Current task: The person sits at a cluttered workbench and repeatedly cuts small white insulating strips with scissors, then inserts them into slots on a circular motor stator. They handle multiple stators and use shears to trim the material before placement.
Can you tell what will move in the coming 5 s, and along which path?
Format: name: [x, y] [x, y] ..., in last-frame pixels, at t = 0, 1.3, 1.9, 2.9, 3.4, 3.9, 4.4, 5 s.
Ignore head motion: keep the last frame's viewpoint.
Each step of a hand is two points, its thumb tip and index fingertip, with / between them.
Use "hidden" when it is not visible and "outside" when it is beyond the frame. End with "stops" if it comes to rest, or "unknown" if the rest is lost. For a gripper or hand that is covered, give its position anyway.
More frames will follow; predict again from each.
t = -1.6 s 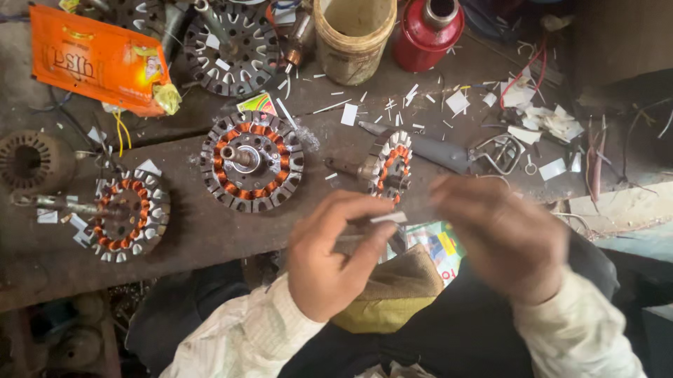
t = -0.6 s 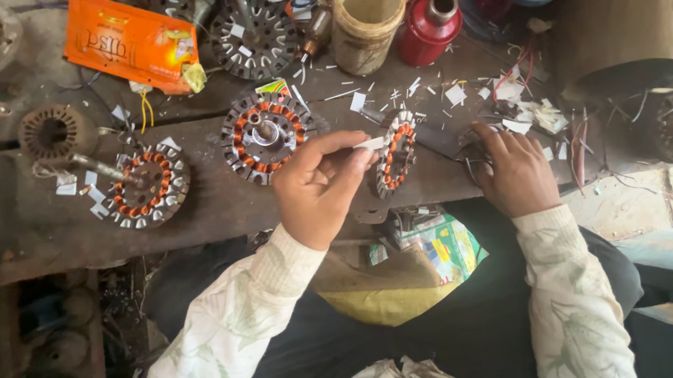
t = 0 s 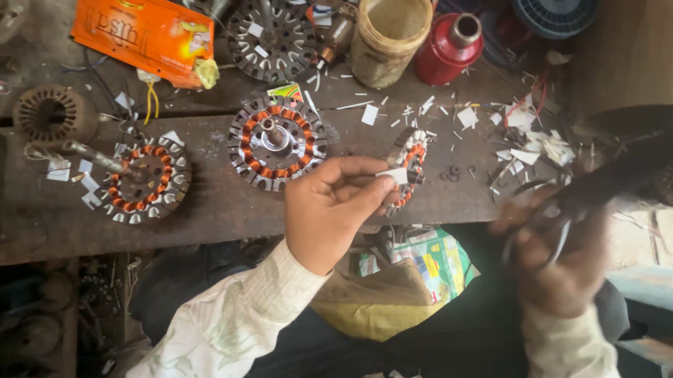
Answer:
large metal scissors: [573, 200] [420, 235] [420, 234] [421, 236] [423, 234] [556, 170] [487, 154] [489, 158]
small white insulating strip: [393, 176] [384, 176] [384, 175] [385, 174] [384, 177] [380, 169] [414, 186] [412, 205]
left hand: [384, 185]/[385, 168] [375, 186]/[373, 170] [375, 184]/[374, 170] [377, 188]/[375, 171] [377, 187]/[376, 174] [371, 184]/[365, 168] [400, 194]/[398, 183] [402, 216]/[401, 202]
right hand: [524, 239]/[571, 179] [412, 295]/[403, 242] [405, 291]/[404, 237] [418, 304]/[404, 238] [411, 293]/[409, 245] [495, 204]/[531, 179] [476, 192]/[490, 177] [414, 222]/[419, 202]

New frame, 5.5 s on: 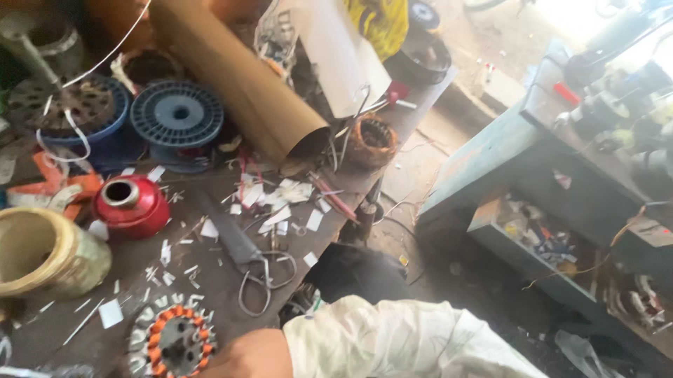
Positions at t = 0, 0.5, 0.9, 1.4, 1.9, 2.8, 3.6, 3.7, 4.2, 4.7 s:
copper-wound stator with shaft: [172, 340] [172, 340] [172, 340] [153, 315] [149, 322] [159, 328] [160, 329] [157, 329] [169, 296] [167, 300]
small white insulating strip: [182, 357] [198, 344] [168, 326] [142, 350] hidden hidden hidden hidden hidden hidden
left hand: [179, 339]/[162, 331] [192, 357]/[187, 343] [108, 371]/[90, 362] [153, 355]/[137, 346] [152, 354]/[138, 341] [145, 355]/[151, 340] [145, 352]/[150, 339] [143, 354]/[146, 338] [172, 314]/[154, 307] [171, 313]/[155, 308]
right hand: outside [208, 358]/[189, 330] [185, 330]/[170, 316] [157, 350]/[146, 342] [150, 349]/[137, 335] [162, 350]/[156, 342] [161, 365]/[157, 349] outside/[146, 349] [209, 289]/[194, 269] [202, 312]/[186, 287]

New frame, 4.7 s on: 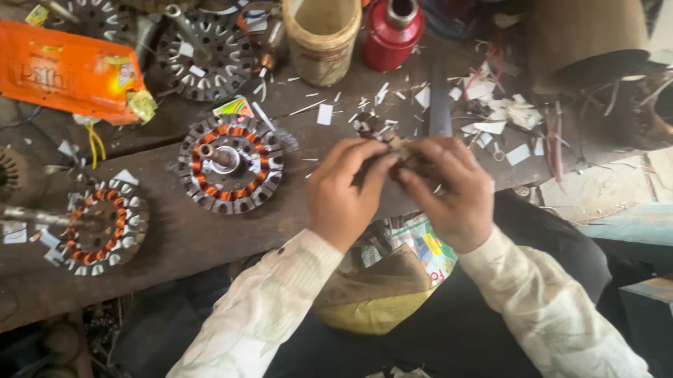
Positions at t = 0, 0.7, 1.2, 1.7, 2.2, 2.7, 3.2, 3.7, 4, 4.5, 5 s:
copper-wound stator with shaft: [387, 145] [337, 155] [350, 156] [345, 150] [355, 156] [351, 151] [347, 151] [351, 136] [348, 133] [298, 84] [298, 84]
small white insulating strip: hidden hidden hidden hidden hidden hidden hidden hidden hidden [383, 195] [350, 176]
right hand: [403, 175]/[410, 145] [343, 200]/[338, 168] [353, 209]/[351, 172] [349, 197]/[344, 171] [362, 212]/[371, 169] [537, 140]/[540, 130] [519, 141]/[520, 128] [478, 75]/[474, 59] [468, 81]/[470, 71] [406, 194]/[414, 184] [426, 168]/[460, 121]

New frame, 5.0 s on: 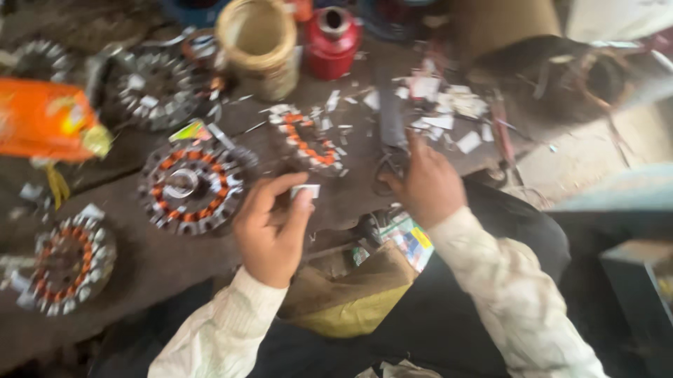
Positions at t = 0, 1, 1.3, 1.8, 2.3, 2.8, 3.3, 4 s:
large metal scissors: [392, 134] [353, 225] [353, 215] [357, 214] [400, 144] [381, 122] stops
small white insulating strip: [306, 191] [310, 170] [305, 170] [302, 170] [307, 172] [325, 176] [311, 183] [323, 209]
left hand: [305, 194]/[299, 176] [302, 180]/[299, 164] [297, 180]/[297, 164] [296, 180]/[296, 166] [303, 181]/[297, 171] [316, 185]/[312, 176] [305, 194]/[305, 183] [321, 211]/[322, 203]
right hand: [386, 175]/[410, 128] [366, 291]/[345, 232] [350, 274]/[340, 236] [356, 267]/[344, 236] [394, 188]/[415, 158] [370, 160]/[370, 142] [319, 187]/[319, 172] [335, 224]/[324, 206]

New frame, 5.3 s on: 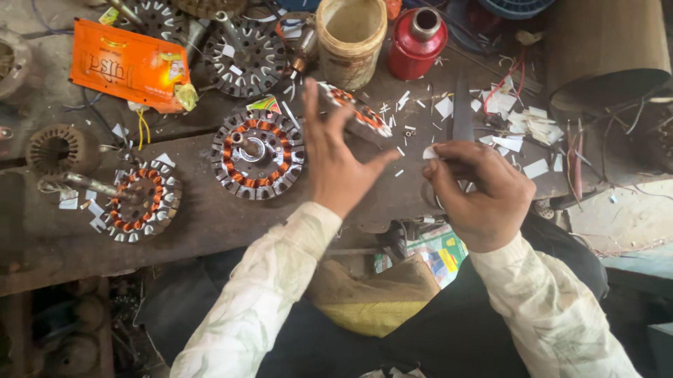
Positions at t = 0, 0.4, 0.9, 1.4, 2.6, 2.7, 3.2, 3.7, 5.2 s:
copper-wound stator with shaft: [355, 111] [359, 110] [397, 153] [399, 149] [405, 131] [406, 130] [442, 158] [437, 180] [394, 171]
small white insulating strip: [430, 152] [423, 152] [489, 124] [520, 129] [525, 133] [529, 136] [539, 124] [524, 120] [418, 170]
left hand: [399, 153]/[344, 101] [390, 135]/[320, 82] [403, 194]/[363, 109] [392, 180]/[389, 122] [408, 181]/[367, 94] [420, 180]/[352, 95] [442, 224]/[397, 120] [445, 279]/[403, 158] [402, 224]/[391, 132]
right hand: [435, 160]/[443, 149] [428, 162]/[436, 148] [495, 135]/[499, 122] [527, 141]/[532, 131] [533, 146]/[541, 136] [537, 147]/[543, 139] [549, 135]/[553, 126] [533, 131]/[535, 125] [427, 180]/[430, 165]

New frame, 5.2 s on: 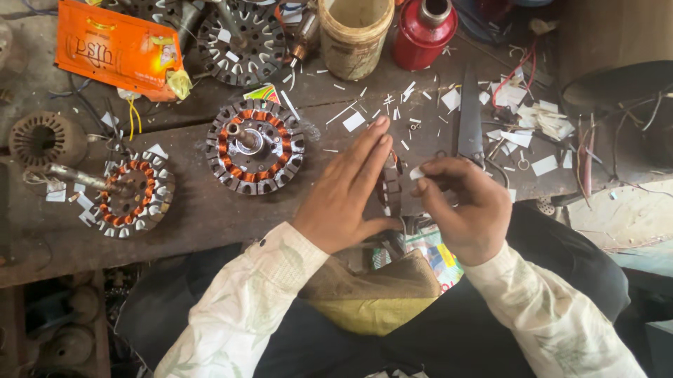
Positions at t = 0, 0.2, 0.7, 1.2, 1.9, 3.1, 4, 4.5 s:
copper-wound stator with shaft: [390, 184] [388, 179] [389, 176] [384, 177] [392, 176] [392, 158] [384, 156] [386, 158]
small white insulating strip: [416, 173] [403, 179] [403, 175] [396, 183] hidden hidden hidden hidden
left hand: [399, 230]/[388, 133] [394, 224]/[383, 128] [394, 217]/[381, 112] [395, 225]/[383, 118] [401, 222]/[381, 113] [382, 188]/[383, 173] [388, 193]/[380, 171] [377, 187]/[377, 174]
right hand: [425, 183]/[429, 168] [413, 188]/[418, 173] [412, 183]/[414, 173] [411, 191]/[403, 182] [408, 190]/[408, 174] [413, 187]/[412, 181] [405, 175]/[406, 166] [410, 182]/[408, 172]

